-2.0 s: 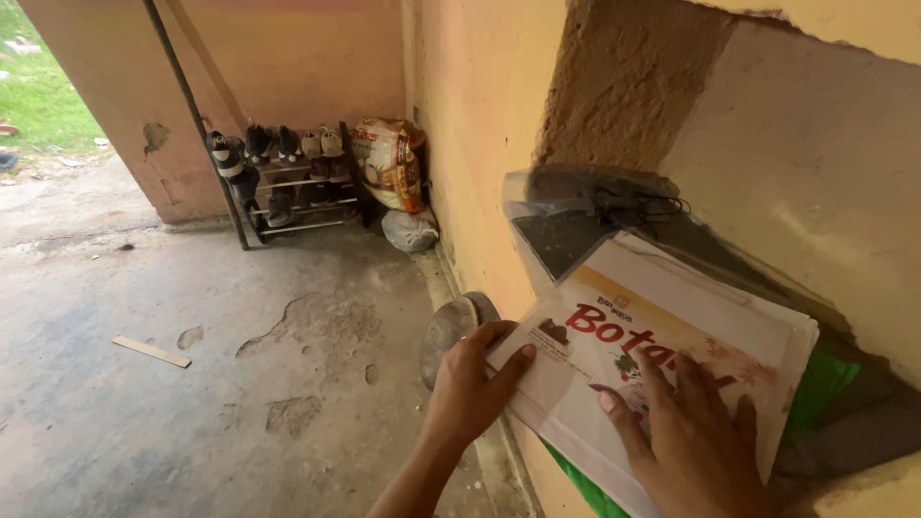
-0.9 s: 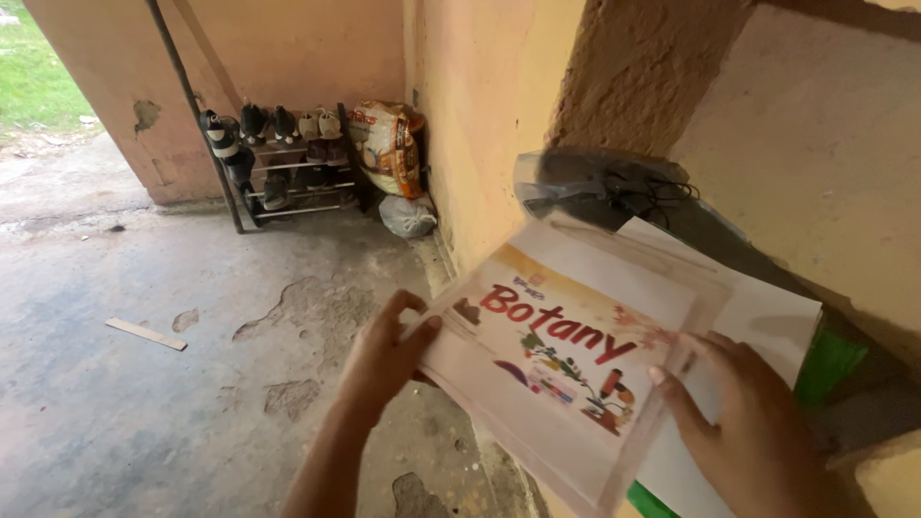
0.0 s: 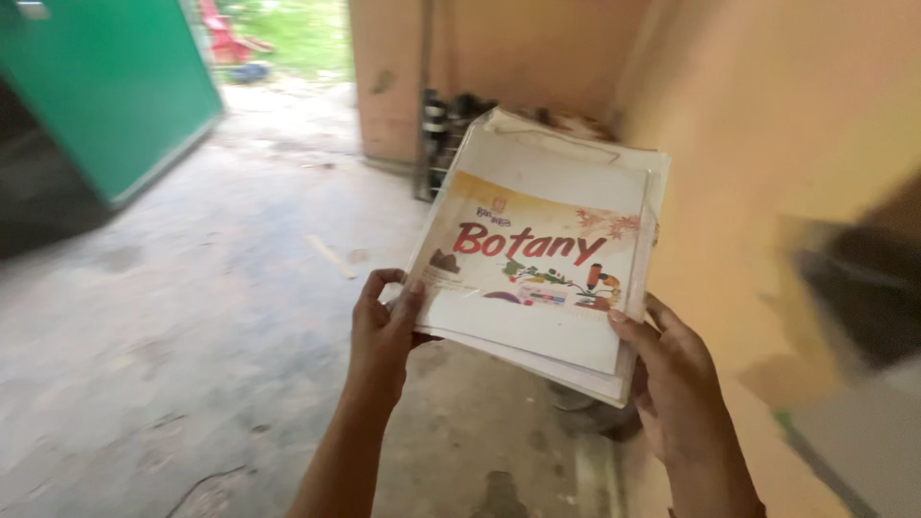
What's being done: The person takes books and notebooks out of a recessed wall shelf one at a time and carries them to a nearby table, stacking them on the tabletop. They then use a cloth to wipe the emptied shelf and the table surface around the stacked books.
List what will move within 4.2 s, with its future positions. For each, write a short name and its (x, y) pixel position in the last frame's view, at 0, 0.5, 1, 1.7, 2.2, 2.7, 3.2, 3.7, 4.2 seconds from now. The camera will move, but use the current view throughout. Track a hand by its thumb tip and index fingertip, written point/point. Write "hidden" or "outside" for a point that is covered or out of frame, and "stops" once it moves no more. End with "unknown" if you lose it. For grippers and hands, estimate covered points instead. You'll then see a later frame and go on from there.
Botany paper pack in clear plastic: (535, 255) (193, 290) (30, 327) outside outside outside outside outside outside
left hand: (417, 283)/(413, 281) (128, 354)/(127, 347) (8, 389)/(0, 389) outside outside outside outside outside outside
right hand: (621, 318)/(610, 298) (315, 284)/(311, 255) (136, 306)/(137, 283) outside outside outside outside outside outside

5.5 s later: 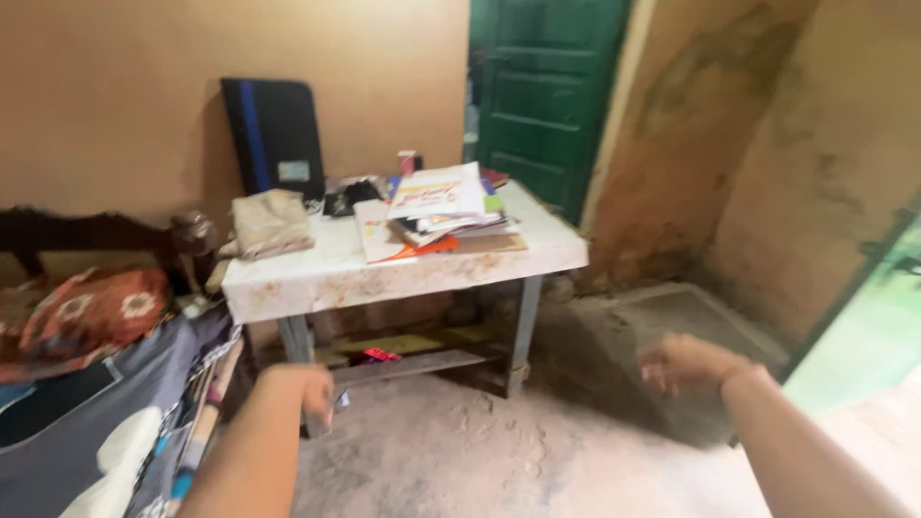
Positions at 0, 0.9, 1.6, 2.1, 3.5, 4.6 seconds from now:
left hand: (323, 425)/(322, 405) outside unknown

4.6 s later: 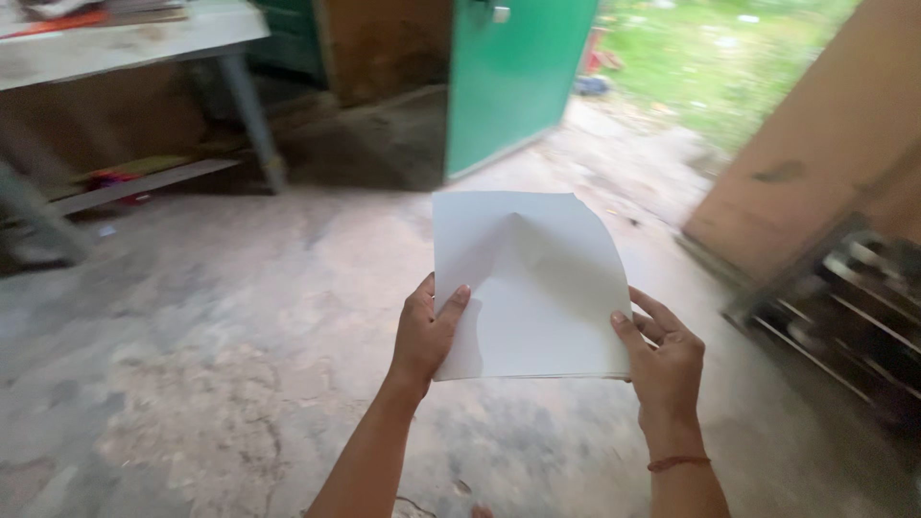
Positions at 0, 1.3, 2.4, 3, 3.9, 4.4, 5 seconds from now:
stack of blank white sheets: (530, 288) outside outside outside stops
left hand: (466, 285)/(469, 279) (133, 51)/(135, 60) outside outside (68, 2)/(70, 5) (124, 112)/(130, 114) (172, 191)/(179, 188)
right hand: (613, 316)/(625, 288) (237, 39)/(239, 29) outside outside (210, 3)/(212, 4) (281, 93)/(284, 97) (379, 115)/(375, 116)

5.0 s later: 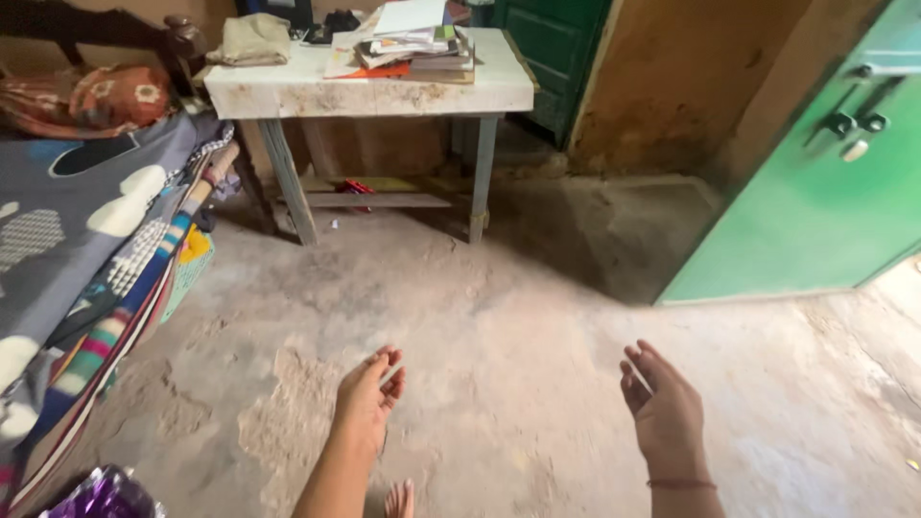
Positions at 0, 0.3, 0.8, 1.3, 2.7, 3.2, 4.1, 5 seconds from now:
left hand: (385, 352)/(393, 347) (365, 444)/(376, 433) outside unknown
right hand: (648, 357)/(639, 345) outside/(732, 484) outside unknown

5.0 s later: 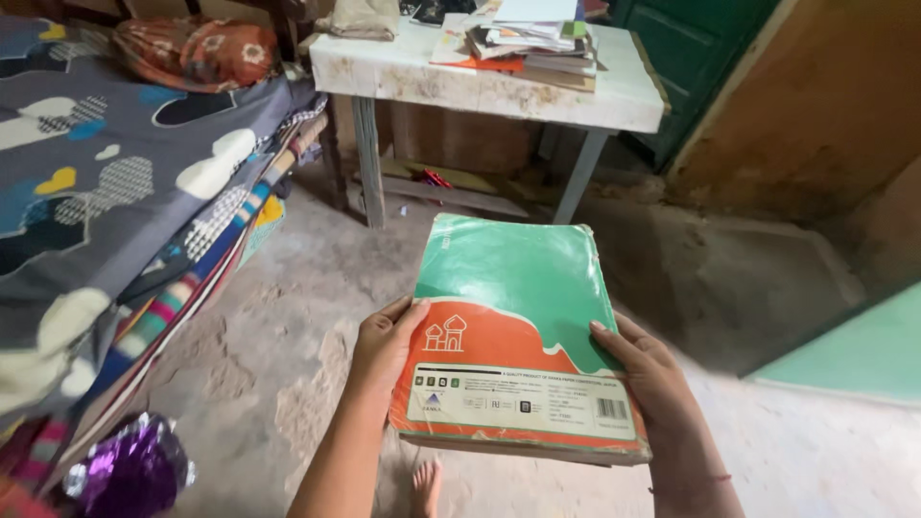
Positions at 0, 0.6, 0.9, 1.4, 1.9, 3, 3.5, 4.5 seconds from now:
green and orange notebook: (515, 334) (517, 33) outside outside outside stops
left hand: (424, 302)/(435, 292) (461, 118)/(466, 122) (475, 72)/(482, 80) outside (494, 63)/(486, 58) (476, 120)/(456, 98) (457, 150)/(456, 111) (418, 297)/(400, 248)
right hand: (603, 323)/(584, 307) (573, 129)/(573, 121) (576, 80)/(578, 79) (582, 9)/outside (552, 37)/(559, 27) (550, 69)/(555, 46) (580, 126)/(591, 101) (650, 301)/(657, 264)

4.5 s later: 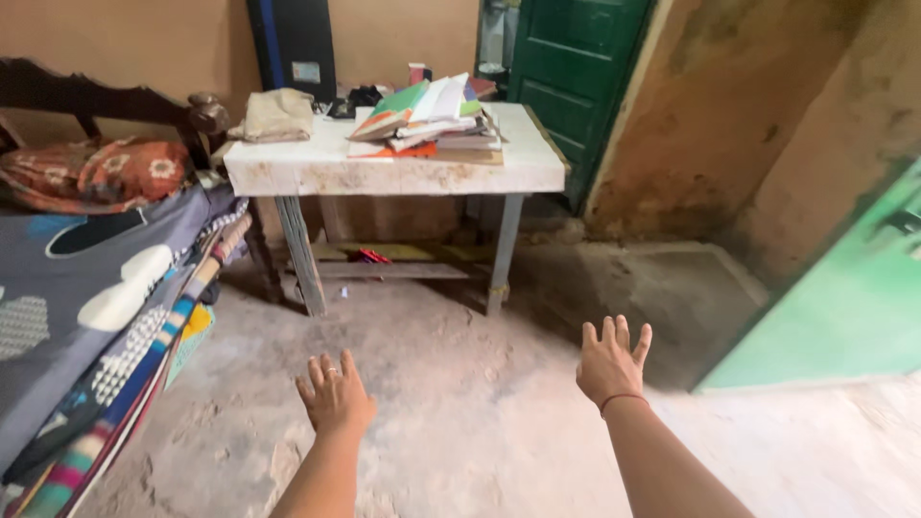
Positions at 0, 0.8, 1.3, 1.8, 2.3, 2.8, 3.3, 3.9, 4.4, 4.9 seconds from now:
green plastic bag: hidden hidden hidden hidden hidden hidden hidden hidden outside (471, 506)
left hand: (367, 400)/(343, 351) outside unknown
right hand: (591, 361)/(589, 324) outside unknown

